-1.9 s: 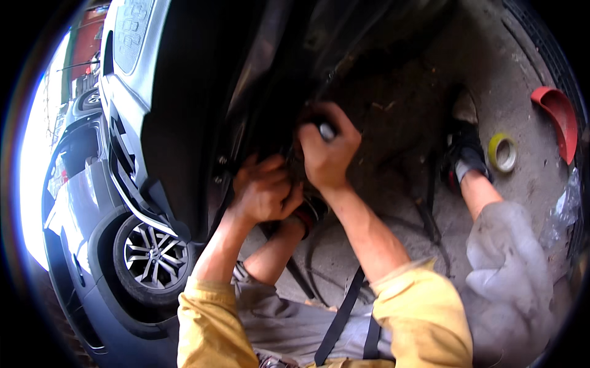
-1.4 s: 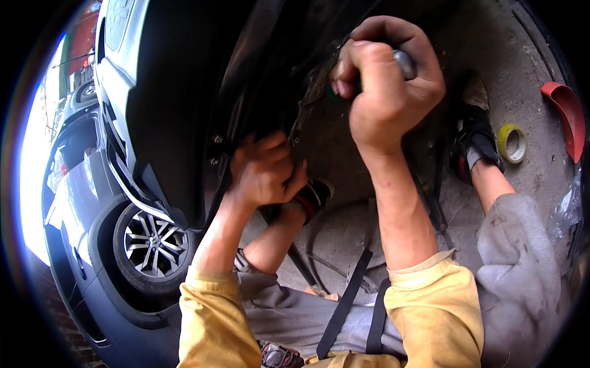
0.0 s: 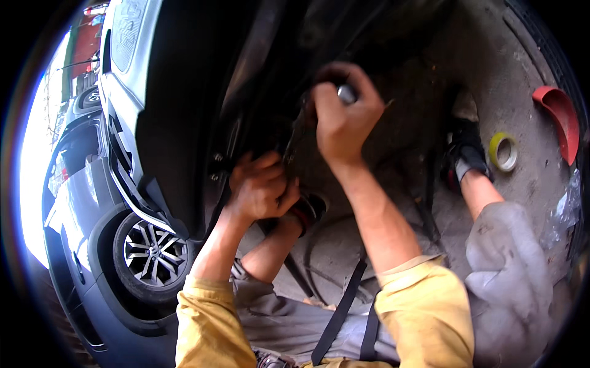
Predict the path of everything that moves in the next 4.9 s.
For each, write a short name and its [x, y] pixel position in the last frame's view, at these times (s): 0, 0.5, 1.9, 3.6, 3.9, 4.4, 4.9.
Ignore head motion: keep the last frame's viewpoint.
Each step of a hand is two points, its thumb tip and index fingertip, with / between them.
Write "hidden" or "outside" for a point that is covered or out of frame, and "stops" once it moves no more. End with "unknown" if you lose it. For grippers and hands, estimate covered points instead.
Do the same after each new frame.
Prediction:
screwdriver with green and black handle: [334, 98] [324, 110] [340, 125] hidden [315, 147] [312, 147] [321, 145]
left hand: [290, 175]/[277, 185] [293, 177]/[279, 185] [311, 175]/[292, 179] [310, 171]/[294, 170] [312, 170]/[296, 168] [314, 170]/[298, 167] [310, 168]/[290, 170]
right hand: [331, 68]/[326, 65] [314, 91]/[311, 87] [325, 111]/[325, 103] unknown

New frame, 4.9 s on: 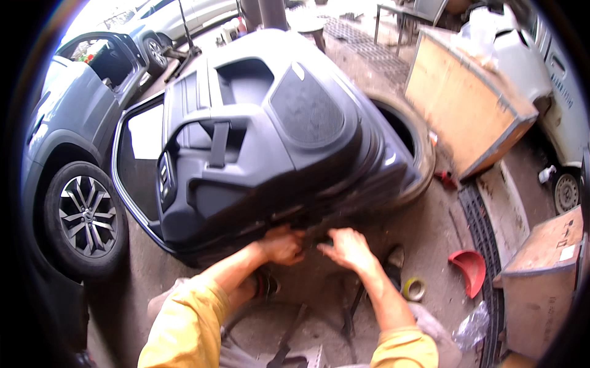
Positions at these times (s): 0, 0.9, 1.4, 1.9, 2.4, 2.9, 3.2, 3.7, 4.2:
screwdriver with green and black handle: [327, 242] [335, 236] [313, 246] [331, 252] [330, 245] [325, 254] [306, 274] stops
left hand: [304, 254]/[291, 250] [295, 253]/[285, 253] [304, 245]/[292, 248] [327, 240]/[337, 238] [282, 256]/[295, 256] [305, 258]/[314, 262] [301, 260]/[306, 261] [301, 256]/[305, 258] [297, 253]/[299, 245]
right hand: [321, 245]/[333, 239] [337, 241]/[341, 240] [324, 249]/[325, 244] [336, 259]/[338, 257] [334, 250]/[333, 244] [329, 258]/[332, 254] [305, 282]/[314, 267] [304, 278]/[311, 265] [303, 274]/[311, 259]

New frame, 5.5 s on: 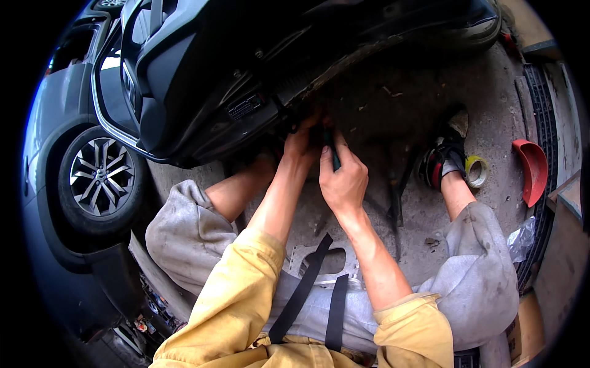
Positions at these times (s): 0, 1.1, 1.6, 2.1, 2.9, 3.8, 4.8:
screwdriver with green and black handle: [329, 141] [328, 138] [317, 135] [351, 147] [315, 138] stops
left hand: [317, 112]/[317, 100] [314, 108]/[313, 101] [305, 108]/[308, 103] [305, 103]/[314, 98] [274, 110]/[287, 101] [279, 102]/[292, 104] [265, 115]/[267, 105]
right hand: [329, 148]/[335, 128] [325, 140]/[332, 121] [319, 147]/[326, 126] [355, 158]/[359, 140] [318, 148]/[321, 135] [310, 151]/[315, 134] [316, 145]/[320, 132]

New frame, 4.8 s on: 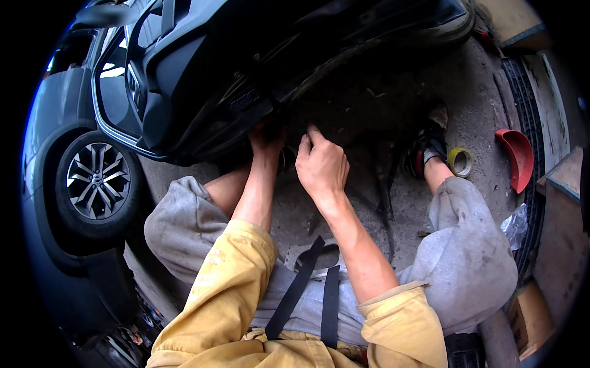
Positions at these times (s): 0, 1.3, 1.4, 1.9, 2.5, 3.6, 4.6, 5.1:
screwdriver with green and black handle: [305, 133] [302, 135] [299, 135] [298, 130] [300, 134] hidden [303, 135] [322, 123]
left hand: [260, 117]/[262, 108] [260, 116]/[262, 114] [257, 117]/[260, 114] [260, 116]/[269, 107] [257, 118]/[263, 115] [246, 120]/[249, 120] [262, 115]/[267, 121] [279, 110]/[281, 109]
right hand: [308, 136]/[311, 126] [305, 139]/[307, 129] [300, 138]/[302, 129] [300, 137]/[302, 128] [303, 139]/[306, 133] [293, 145]/[295, 138] [302, 137]/[306, 134] [317, 127]/[324, 118]

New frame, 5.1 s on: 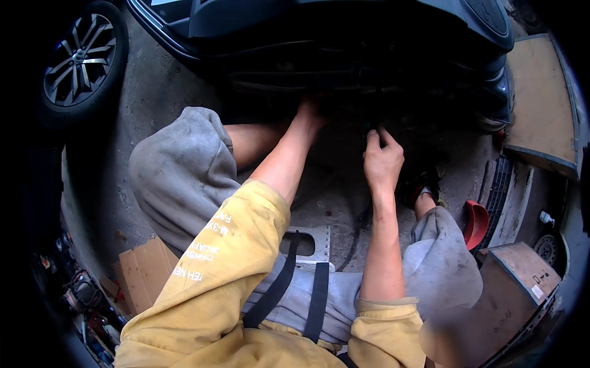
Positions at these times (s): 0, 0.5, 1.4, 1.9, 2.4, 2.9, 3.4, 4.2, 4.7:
screwdriver with green and black handle: [377, 129] [368, 127] [366, 125] [360, 131] [363, 133] [362, 125] [370, 127] [356, 126] [349, 128]
left hand: [322, 87]/[324, 86] [318, 87]/[322, 86] [313, 86]/[317, 87] [315, 88]/[316, 91] [311, 87]/[316, 86] [311, 86]/[315, 85] [312, 82]/[318, 84] [307, 86]/[312, 84] [308, 85]/[315, 84]
right hand: [375, 130]/[377, 125] [369, 127]/[369, 122] [367, 126]/[367, 121] [360, 131]/[361, 125] [368, 135]/[369, 128] [367, 125]/[366, 120] [369, 123]/[363, 125] [364, 126]/[361, 121] [352, 128]/[350, 126]

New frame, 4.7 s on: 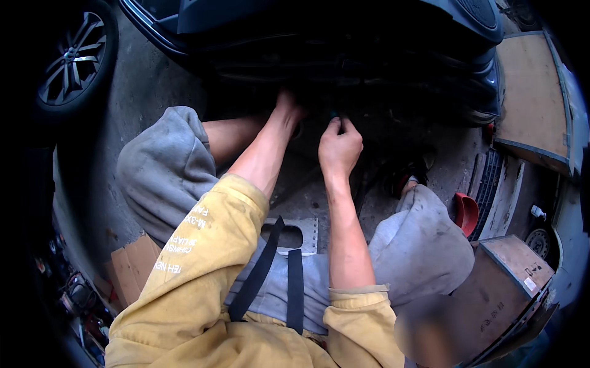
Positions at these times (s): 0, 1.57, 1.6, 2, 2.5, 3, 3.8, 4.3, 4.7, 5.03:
screwdriver with green and black handle: [336, 117] [336, 113] [337, 113] [335, 113] [316, 107] [338, 114] [334, 112] [334, 104] [339, 129] [342, 143]
left hand: [297, 77]/[304, 76] [293, 76]/[300, 76] [294, 77]/[300, 77] [297, 80]/[301, 79] [282, 77]/[289, 75] [297, 78]/[298, 80] [300, 79]/[302, 78] [301, 79]/[306, 77] [308, 86]/[316, 85] [308, 89]/[304, 87]
right hand: [339, 116]/[337, 115] [344, 112]/[344, 109] [344, 112]/[343, 109] [341, 111]/[339, 109] [319, 110]/[321, 105] [345, 114]/[342, 111] [340, 111]/[340, 107] [341, 105]/[339, 104] [338, 137]/[345, 120] [344, 151]/[351, 137]

